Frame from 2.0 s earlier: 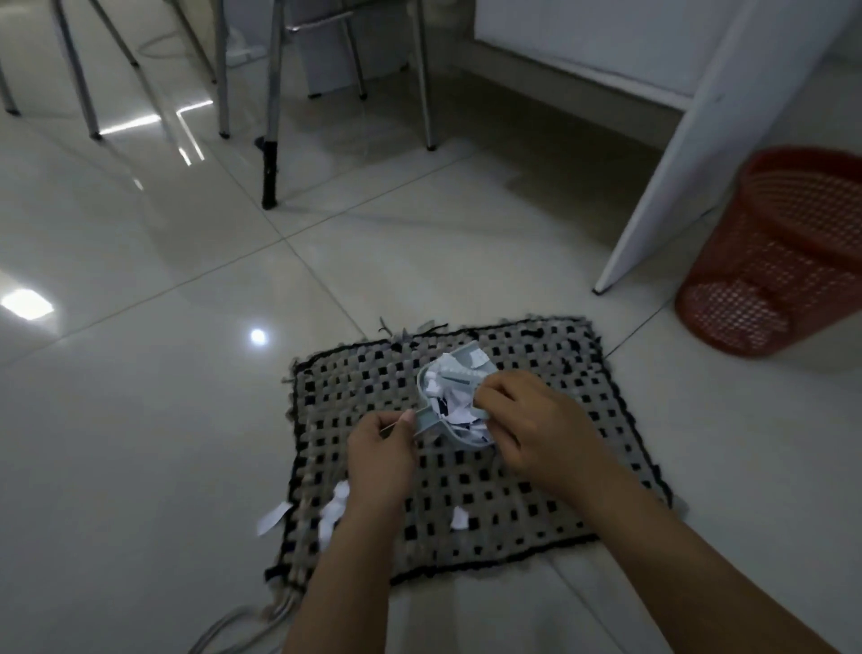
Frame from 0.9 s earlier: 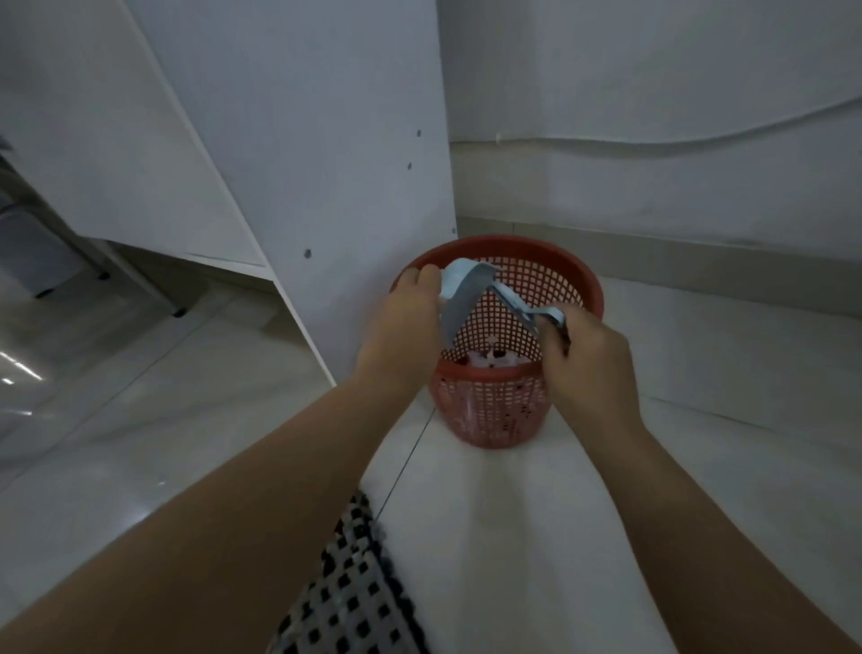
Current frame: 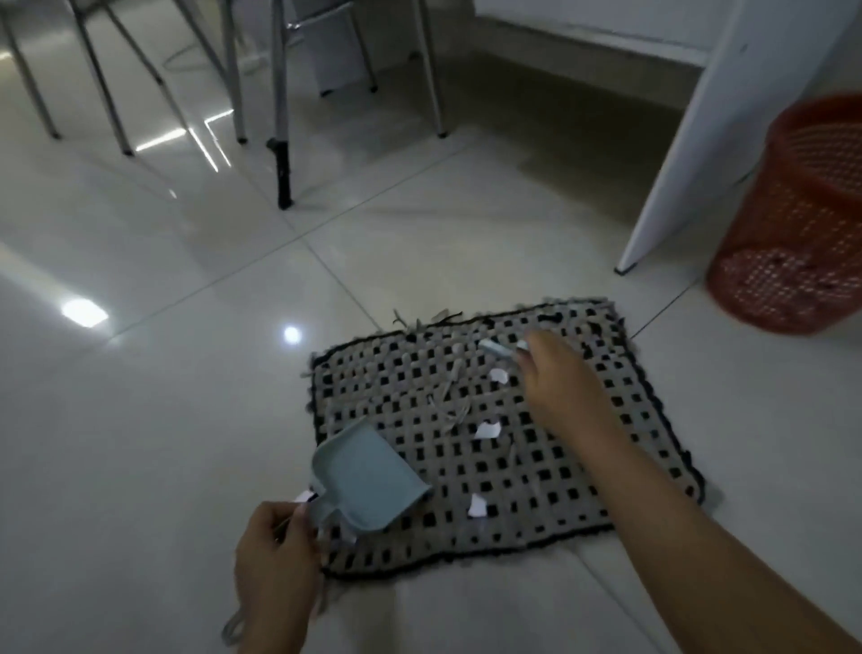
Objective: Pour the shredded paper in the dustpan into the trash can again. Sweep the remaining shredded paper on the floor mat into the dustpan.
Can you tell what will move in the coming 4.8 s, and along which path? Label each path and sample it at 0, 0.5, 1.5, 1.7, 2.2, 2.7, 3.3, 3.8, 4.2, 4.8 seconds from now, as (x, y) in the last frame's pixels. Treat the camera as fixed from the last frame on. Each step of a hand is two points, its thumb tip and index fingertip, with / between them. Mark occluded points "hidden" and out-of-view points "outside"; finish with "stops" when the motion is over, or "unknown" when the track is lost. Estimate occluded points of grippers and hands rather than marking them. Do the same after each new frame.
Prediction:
light blue dustpan: (366, 480) (392, 493) (393, 494) (382, 515) (380, 527) (259, 585) (273, 586) (248, 598) (248, 598) (227, 583)
small light blue hand brush: (501, 349) (455, 411) (445, 450) (495, 483) (436, 473) (360, 447) (283, 506) (245, 535) (286, 501) (219, 528)
small bunch of white paper scraps: (488, 430) (456, 449) (400, 494) (393, 508) (393, 514) (293, 548) (291, 546) (273, 562) (272, 568) (226, 576)
left hand: (308, 500)/(313, 518) (328, 512)/(337, 528) (331, 520)/(338, 534) (315, 532)/(322, 548) (312, 561)/(317, 574) (181, 640)/(185, 652) (195, 649)/outside outside outside (154, 645)/outside
right hand: (513, 349)/(519, 360) (460, 412)/(466, 398) (462, 422)/(466, 433) (500, 449)/(503, 464) (454, 441)/(462, 462) (361, 435)/(369, 429) (277, 470)/(284, 475) (255, 512)/(256, 512) (280, 460)/(290, 461) (222, 497)/(234, 506)

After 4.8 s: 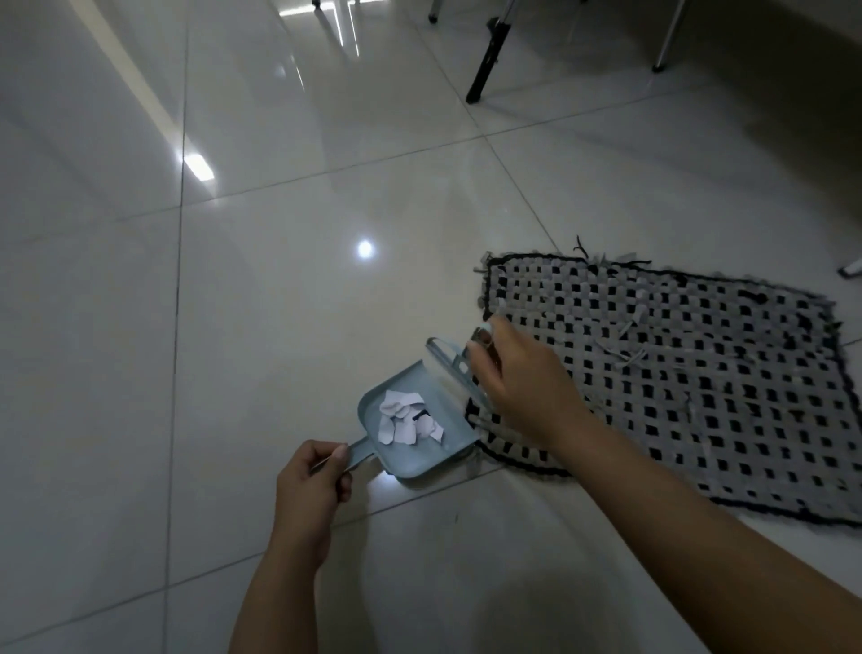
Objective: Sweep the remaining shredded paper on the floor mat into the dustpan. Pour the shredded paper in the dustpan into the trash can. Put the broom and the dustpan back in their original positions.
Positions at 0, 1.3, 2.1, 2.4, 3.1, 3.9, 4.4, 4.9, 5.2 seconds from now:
light blue dustpan: (412, 425) outside outside outside outside outside outside outside outside
small light blue hand brush: (459, 369) outside outside outside outside outside outside outside outside
grey and black woven floor mat: (671, 380) (671, 380) (671, 380) (671, 380) (671, 380) (671, 380) (671, 380) (671, 380) (585, 387)
small bunch of white paper scraps: (407, 419) outside hidden hidden hidden hidden hidden hidden hidden
left hand: (346, 450)/(350, 461) outside outside outside outside outside outside (819, 388)/(816, 376) (695, 383)/(631, 346)
right hand: (466, 344)/(479, 355) outside outside outside outside outside outside outside (731, 407)/(741, 367)

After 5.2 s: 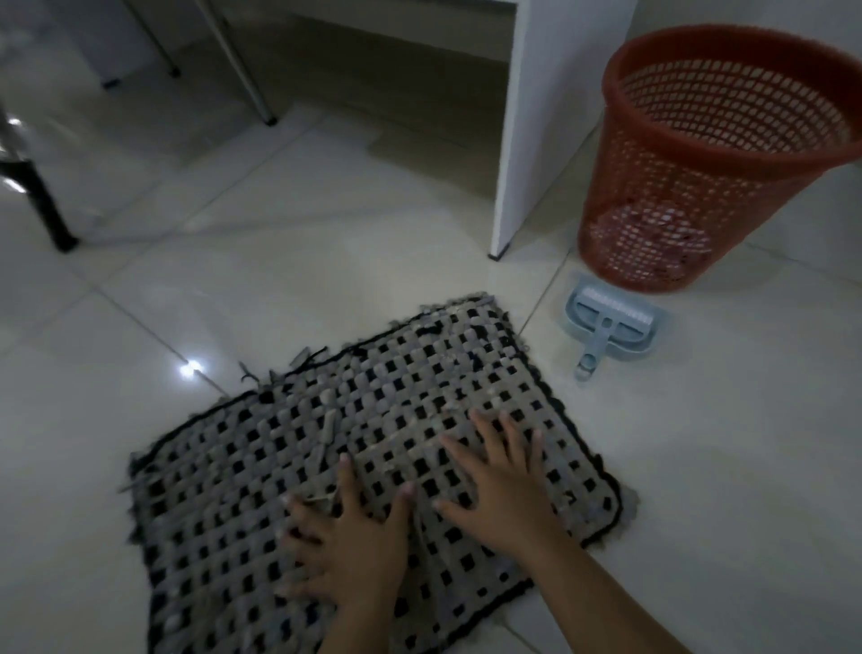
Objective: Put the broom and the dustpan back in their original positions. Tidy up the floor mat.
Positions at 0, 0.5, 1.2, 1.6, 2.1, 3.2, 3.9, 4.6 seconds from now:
grey and black woven floor mat: (370, 479) (329, 433) (278, 398) (295, 343) (294, 301) (300, 266) stops
left hand: (407, 475)/(339, 463) (345, 427)/(306, 387) (241, 471)/(257, 387) (238, 393)/(271, 324) (241, 331)/(277, 274) (263, 299)/(255, 252) stops
right hand: (436, 498)/(439, 426) (361, 447)/(388, 393) (329, 478)/(350, 410) (280, 393)/(348, 362) (280, 347)/(338, 318) (277, 328)/(339, 300) (263, 321)/(330, 297) (268, 325)/(331, 297)

